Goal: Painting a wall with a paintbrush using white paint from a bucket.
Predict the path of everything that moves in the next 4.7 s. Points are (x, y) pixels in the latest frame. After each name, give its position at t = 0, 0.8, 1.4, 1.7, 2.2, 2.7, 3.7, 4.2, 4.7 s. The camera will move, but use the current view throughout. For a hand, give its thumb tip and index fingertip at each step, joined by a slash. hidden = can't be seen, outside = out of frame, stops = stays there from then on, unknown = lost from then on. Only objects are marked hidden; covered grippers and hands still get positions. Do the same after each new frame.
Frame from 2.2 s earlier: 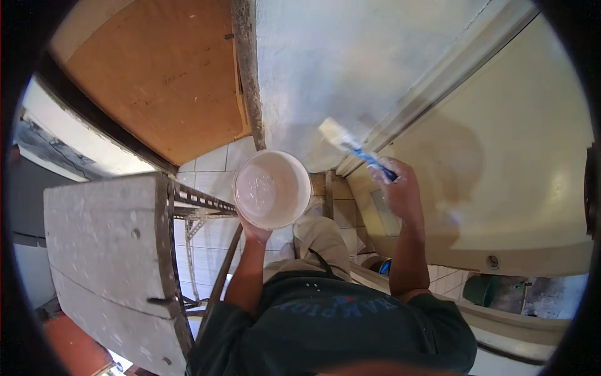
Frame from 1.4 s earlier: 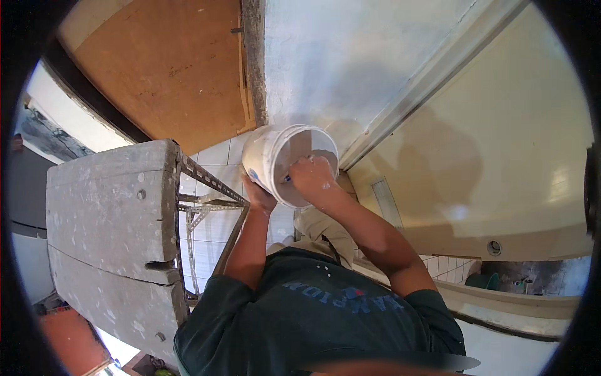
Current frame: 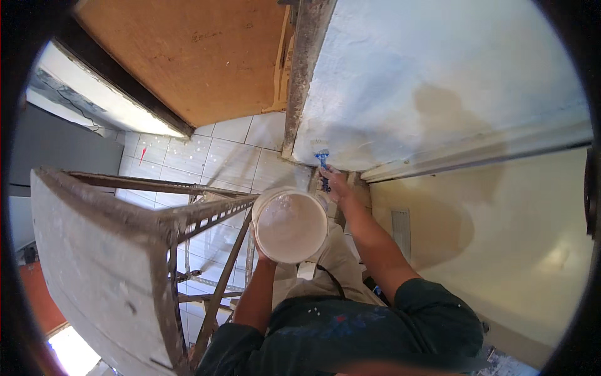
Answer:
blue-handled paintbrush: (323, 162) (313, 155) (311, 148) (314, 153) (330, 121) (319, 139) (322, 118) (379, 160) (310, 220)
right hand: (321, 167)/(320, 168) (309, 157)/(309, 159) (308, 154)/(305, 156) (314, 156)/(312, 161) (330, 134)/(326, 141) (319, 137)/(314, 144) (324, 117)/(317, 126) (403, 176)/(399, 175) (331, 223)/(329, 217)

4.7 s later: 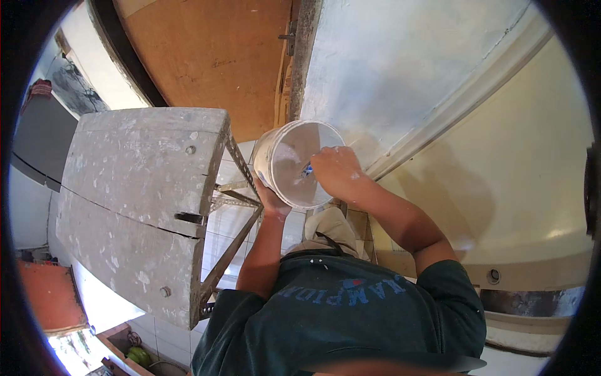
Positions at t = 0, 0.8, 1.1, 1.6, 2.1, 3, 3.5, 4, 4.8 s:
white plastic paint bucket: (296, 164) (307, 151) (325, 149) (349, 139) (328, 138) (323, 134) (333, 135) (340, 127) (358, 123)
blue-handled paintbrush: (308, 170) (339, 141) (371, 133) (420, 132) (410, 130) (398, 140) (434, 111) (417, 122) (417, 122)
left hand: (256, 172)/(279, 157) (265, 163)/(287, 150) (283, 157)/(305, 146) (315, 146)/(338, 139) (306, 145)/(323, 141) (307, 143)/(322, 139) (313, 140)/(331, 139) (321, 134)/(336, 134) (326, 127)/(349, 127)
right hand: (323, 169)/(322, 168) (351, 155)/(350, 159) (383, 148)/(373, 156) (417, 147)/(410, 145) (406, 140)/(407, 140) (395, 153)/(398, 147) (426, 128)/(427, 127) (420, 130)/(423, 131) (421, 130)/(423, 130)

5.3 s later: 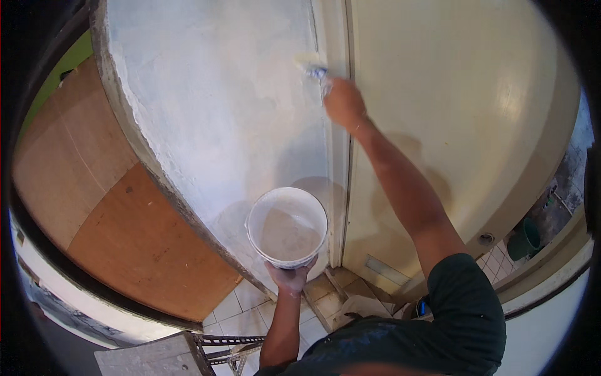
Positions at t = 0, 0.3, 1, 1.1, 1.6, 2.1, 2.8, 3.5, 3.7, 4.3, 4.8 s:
white plastic paint bucket: (287, 227) (275, 211) (278, 191) (275, 185) (271, 173) (252, 190) (260, 154) (286, 116) (290, 116) (293, 120) (285, 118)
blue-handled paintbrush: (317, 72) (318, 119) (305, 85) (312, 122) outside (269, 174) (270, 101) outside outside outside (323, 29)
left hand: (266, 251)/(287, 236) (259, 237)/(279, 220) (259, 217)/(280, 199) (257, 213)/(278, 194) (245, 207)/(268, 184) (219, 228)/(236, 203) (222, 202)/(241, 172) (250, 163)/(272, 138) (252, 163)/(274, 138) (253, 165)/(274, 141) (245, 165)/(268, 140)
right hand: (332, 94)/(331, 92) (331, 127)/(331, 128) (320, 107)/(317, 107) (326, 119)/(325, 120) outside (301, 157)/(293, 155) (301, 95)/(291, 92) outside/(345, 1) (341, 4)/(340, 5) outside (329, 15)/(336, 15)

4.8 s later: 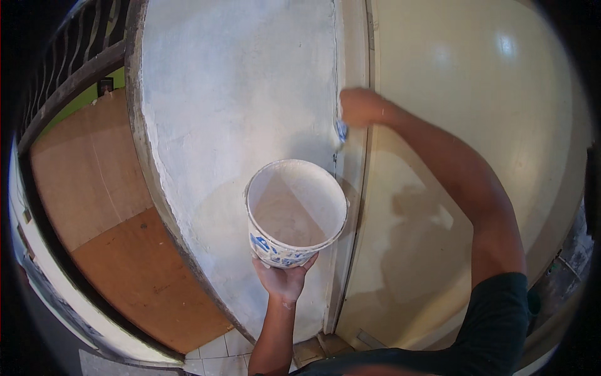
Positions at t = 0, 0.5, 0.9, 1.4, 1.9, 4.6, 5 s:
white plastic paint bucket: (296, 212) (292, 208) (294, 202) (260, 230) (224, 272) hidden hidden
blue-handled paintbrush: (342, 130) (343, 101) (343, 78) hidden hidden (258, 306) (261, 293)
left hand: (256, 250)/(279, 229) (254, 245)/(278, 224) (251, 244)/(279, 222) (229, 270)/(251, 248) (210, 303)/(225, 282) unknown
right hand: (348, 115)/(355, 115) (348, 86)/(346, 85) (347, 63)/(348, 62) (337, 175)/(337, 175) (329, 85)/(332, 88) (274, 319)/(273, 317) (279, 310)/(275, 304)

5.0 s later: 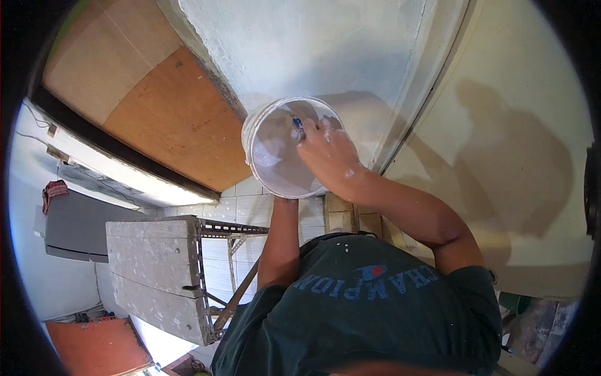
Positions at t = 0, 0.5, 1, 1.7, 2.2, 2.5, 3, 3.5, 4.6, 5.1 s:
white plastic paint bucket: hidden (283, 148) (261, 167) (258, 207) (265, 210) (246, 216) (257, 207) (254, 204) (256, 208) (275, 197)
blue-handled paintbrush: (299, 127) (320, 153) (364, 144) (355, 164) (370, 175) (339, 149) (352, 172) (354, 141) (364, 181) (380, 135)
right hand: (316, 153)/(314, 144) (344, 161)/(335, 159) (374, 165)/(369, 155) (358, 168)/(358, 166) (360, 176)/(361, 175) (343, 161)/(341, 157) (348, 166)/(346, 164) (357, 151)/(353, 151) (366, 175)/(362, 179) (387, 152)/(382, 152)

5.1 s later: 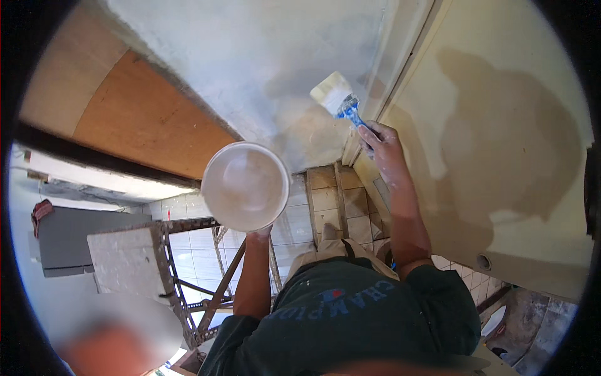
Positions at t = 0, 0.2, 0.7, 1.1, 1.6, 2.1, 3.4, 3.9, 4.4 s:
white plastic paint bucket: (245, 186) (256, 183) (266, 181) (276, 179) (271, 183) (301, 186) (305, 187) (276, 186) (303, 183)
blue-handled paintbrush: (349, 110) (304, 160) (267, 162) (267, 190) (285, 175) (313, 174) (328, 194) (315, 154) (352, 159)
left hand: (232, 199)/(249, 182) (228, 200)/(244, 179) (225, 197)/(242, 171) (232, 194)/(246, 172) (230, 201)/(247, 179) (260, 197)/(265, 189) (292, 199)/(291, 188) (270, 200)/(265, 190) (296, 196)/(293, 187)
right hand: (359, 128)/(354, 129) (333, 168)/(328, 156) (285, 178)/(283, 172) (281, 198)/(281, 197) (307, 176)/(305, 164) (325, 178)/(326, 173) (330, 207)/(327, 204) (312, 159)/(313, 160) (350, 164)/(349, 166)

